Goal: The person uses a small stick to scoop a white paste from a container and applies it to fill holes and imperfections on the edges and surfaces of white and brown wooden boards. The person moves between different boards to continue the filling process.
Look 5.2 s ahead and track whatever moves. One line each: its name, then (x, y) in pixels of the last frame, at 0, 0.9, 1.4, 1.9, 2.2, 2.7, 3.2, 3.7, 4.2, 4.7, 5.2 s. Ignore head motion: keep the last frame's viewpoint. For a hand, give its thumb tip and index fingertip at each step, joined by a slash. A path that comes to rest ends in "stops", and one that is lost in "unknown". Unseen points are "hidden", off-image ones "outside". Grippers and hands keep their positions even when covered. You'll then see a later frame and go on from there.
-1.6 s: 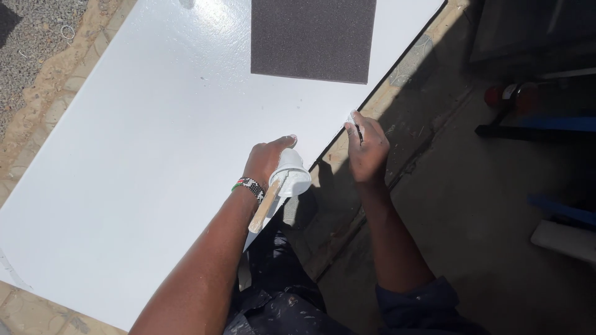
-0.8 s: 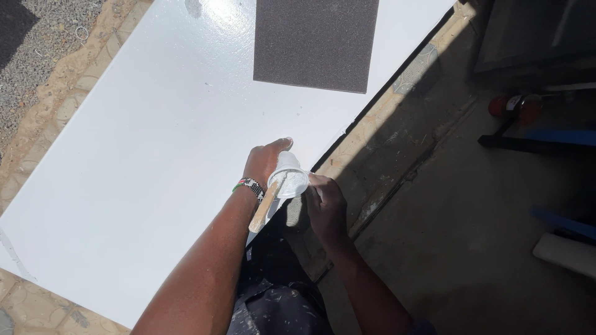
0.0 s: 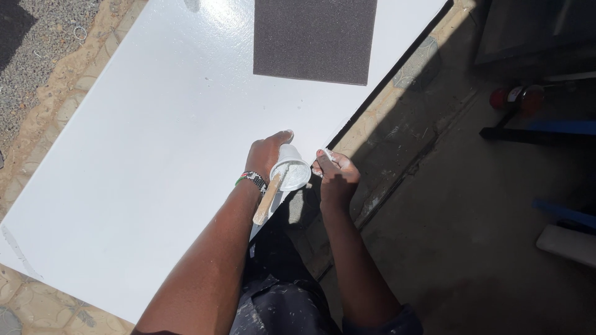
white plastic cup of paste with wooden stick: (291, 169) (288, 163) (312, 147) (393, 68) (399, 64) (405, 60) (406, 55) (408, 54) (401, 54) (381, 64) (422, 61)
small paste-covered scraper: (331, 157) (371, 108) (350, 132) (431, 70) (448, 26) (441, 15) (445, 23) (443, 20) (432, 57) (540, 15) outside
left hand: (296, 138)/(291, 143) (280, 149)/(280, 136) (311, 106)/(306, 113) (400, 29)/(388, 45) (407, 33)/(392, 43) (414, 23)/(393, 38) (415, 17)/(393, 35) (419, 14)/(394, 35) (421, 13)/(392, 37) (386, 32)/(377, 34) (427, 39)/(415, 23)
right hand: (319, 152)/(323, 154) (368, 114)/(367, 104) (348, 135)/(349, 128) (434, 66)/(426, 73) (445, 26)/(445, 26) (441, 22)/(442, 11) (445, 22)/(444, 24) (442, 5)/(440, 19) (435, 57)/(432, 62) (546, 12)/(531, 23) outside

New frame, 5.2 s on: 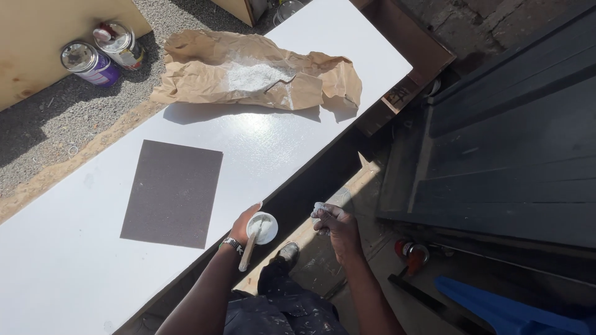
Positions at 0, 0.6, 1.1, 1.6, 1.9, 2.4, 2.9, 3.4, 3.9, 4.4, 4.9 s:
white plastic cup of paste with wooden stick: (262, 228) (164, 279) outside (106, 319) (103, 300) (146, 283) (118, 288) (122, 287) (120, 289) (104, 291) (98, 264)
small paste-covered scraper: (321, 207) (202, 259) (80, 324) (120, 267) (107, 237) (107, 252) (126, 255) (154, 254) (150, 251) (130, 271) (81, 230)
left hand: (263, 215)/(263, 201) (145, 259)/(158, 253) outside (77, 304)/(93, 294) (76, 282)/(95, 276) (127, 272)/(128, 262) (92, 269)/(115, 271) (97, 271)/(120, 277) (94, 272)/(117, 277) (79, 270)/(103, 269) (80, 242)/(93, 250)
right hand: (318, 209)/(317, 210) (201, 261)/(207, 259) (71, 328)/(87, 322) (112, 272)/(123, 264) (103, 237)/(109, 231) (106, 257)/(110, 247) (125, 270)/(129, 259) (148, 257)/(155, 249) (150, 266)/(152, 252) (126, 273)/(135, 265) (78, 233)/(85, 225)

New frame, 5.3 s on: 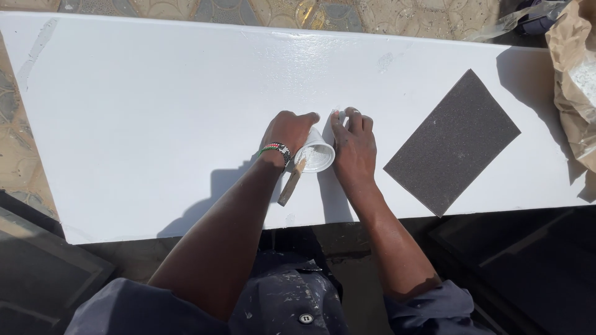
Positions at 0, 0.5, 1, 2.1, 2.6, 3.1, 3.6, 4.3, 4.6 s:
white plastic cup of paste with wooden stick: (314, 154) (315, 155) (316, 154) (342, 103) stops
small paste-covered scraper: (342, 116) (345, 118) (334, 125) (380, 70) (393, 58) (394, 61) (397, 64) (398, 55) (406, 69)
left hand: (321, 123)/(306, 134) (322, 124)/(305, 134) (325, 122)/(307, 134) (350, 62)/(333, 83) stops
right hand: (337, 135)/(334, 117) (340, 120)/(348, 115) (333, 132)/(334, 125) (386, 90)/(376, 72) (403, 86)/(391, 61) (403, 92)/(390, 67) (407, 87)/(395, 64) (407, 80)/(393, 58) (405, 83)/(404, 68)

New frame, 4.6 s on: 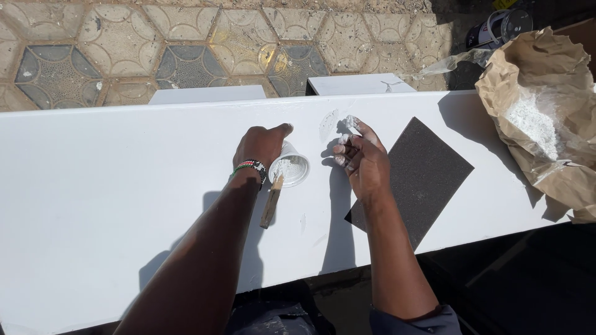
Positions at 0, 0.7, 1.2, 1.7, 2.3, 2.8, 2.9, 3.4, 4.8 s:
small paste-covered scraper: (350, 125) (341, 120) (352, 108) (360, 113) (356, 102) (329, 145) (334, 139) (348, 130) (335, 97)
right hand: (351, 139)/(350, 123) (347, 148)/(342, 124) (358, 130)/(346, 110) (367, 123)/(360, 110) (367, 128)/(356, 105) (349, 157)/(331, 143) (355, 152)/(338, 137) (357, 149)/(344, 132) (343, 120)/(328, 101)

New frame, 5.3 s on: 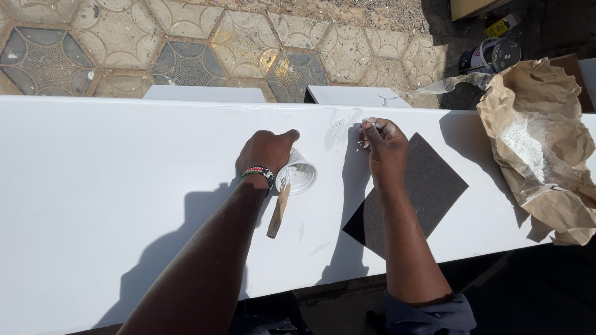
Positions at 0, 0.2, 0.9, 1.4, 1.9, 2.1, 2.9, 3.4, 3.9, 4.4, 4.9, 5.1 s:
white plastic cup of paste with wooden stick: (295, 174) (295, 174) (295, 173) (292, 174) (294, 175) (289, 177) outside outside outside outside outside outside
small paste-covered scraper: (370, 124) (367, 119) (356, 121) (339, 183) (360, 159) (338, 184) outside outside outside outside hidden outside
left hand: (297, 136)/(283, 154) (297, 135)/(283, 154) (298, 136)/(283, 153) (299, 139)/(283, 154) (299, 139)/(284, 154) (294, 142)/(285, 156) outside outside outside outside outside outside
right hand: (365, 123)/(364, 124) (365, 122)/(364, 120) (361, 142)/(354, 123) (343, 179)/(339, 179) (358, 177)/(357, 161) (339, 193)/(339, 184) outside outside outside unknown

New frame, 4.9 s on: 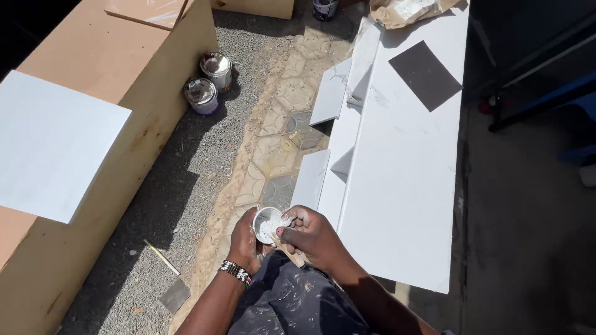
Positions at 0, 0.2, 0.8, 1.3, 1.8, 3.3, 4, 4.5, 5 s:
white plastic cup of paste with wooden stick: (270, 225) (294, 182) (326, 72) (359, 45) (379, 29) outside (415, 14) (414, 71) (394, 25)
small paste-covered scraper: (287, 221) (325, 177) (386, 72) (411, 59) (414, 66) (421, 26) (438, 53) (442, 113) (453, 92)
dark sandpaper sheet: (426, 75) (426, 75) (426, 75) (429, 71) (424, 85) (431, 129) stops
brown paper bag of white powder: (410, 9) (410, 9) (410, 9) (410, 9) (410, 9) (422, 2) (430, 30) (434, 86) (443, 73)
left hand: (259, 207)/(268, 214) (287, 163)/(293, 171) (331, 57)/(330, 67) (365, 31)/(362, 45) (388, 21)/(386, 30) outside (424, 9)/(421, 15) (429, 69)/(423, 75) (405, 20)/(406, 31)
right hand: (279, 229)/(283, 224) (317, 179)/(319, 176) (377, 60)/(386, 74) (389, 53)/(412, 59) (393, 64)/(417, 63) (412, 17)/(427, 29) (427, 45)/(436, 54) (427, 105)/(440, 111) (451, 88)/(449, 95)

